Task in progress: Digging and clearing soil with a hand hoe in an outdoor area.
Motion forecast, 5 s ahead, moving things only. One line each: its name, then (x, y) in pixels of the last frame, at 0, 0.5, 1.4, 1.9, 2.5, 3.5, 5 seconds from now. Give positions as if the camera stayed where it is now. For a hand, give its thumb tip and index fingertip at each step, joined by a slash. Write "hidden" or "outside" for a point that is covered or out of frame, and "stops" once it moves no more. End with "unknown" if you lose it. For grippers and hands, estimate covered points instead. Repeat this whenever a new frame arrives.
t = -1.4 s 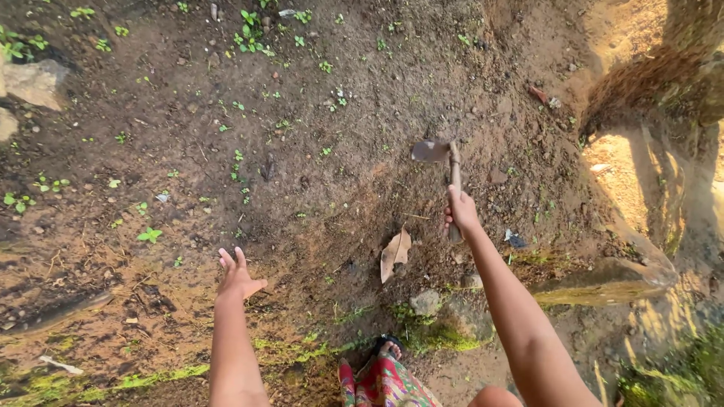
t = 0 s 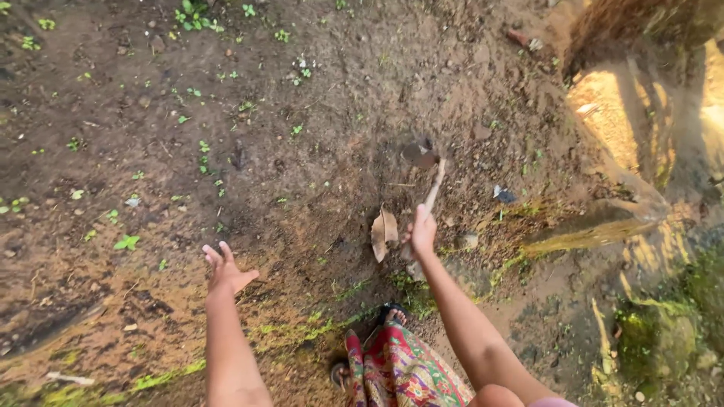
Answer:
hand hoe with wooden handle: (434, 188) (412, 185) (417, 226) (360, 200) (312, 216) (222, 278) (180, 321)
large dry brown leaf: (384, 233) (384, 233) (353, 325) (356, 335) stops
left hand: (259, 272)/(219, 239) (258, 276)/(219, 243) (257, 277)/(218, 245) (245, 279)/(215, 245) (250, 284)/(218, 248) (125, 341)/(122, 340) (84, 366)/(41, 337)
right hand: (418, 207)/(411, 222) (401, 204)/(400, 214) (403, 246)/(398, 259) (343, 225)/(348, 228) (298, 243)/(301, 255) (215, 294)/(222, 307) (176, 339)/(183, 351)

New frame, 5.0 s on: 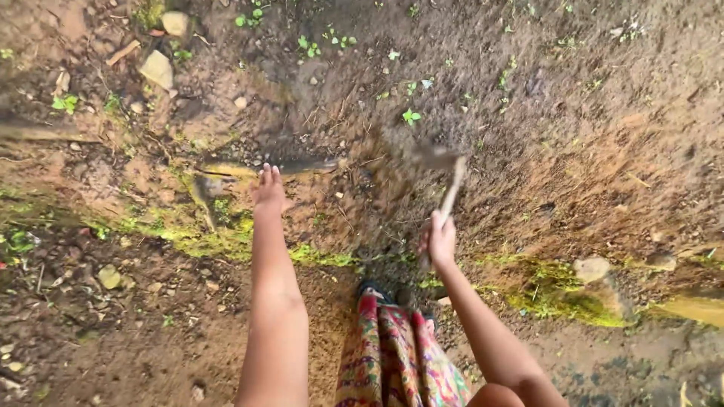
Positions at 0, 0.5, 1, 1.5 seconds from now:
hand hoe with wooden handle: (451, 192) (401, 238) (405, 152) (423, 151)
left hand: (293, 204)/(274, 163) (288, 198)/(269, 167) (281, 174)/(274, 175) (278, 172)/(276, 174)
right hand: (441, 206)/(437, 220) (397, 262)/(396, 273) (392, 165)/(384, 177) (400, 167)/(394, 177)

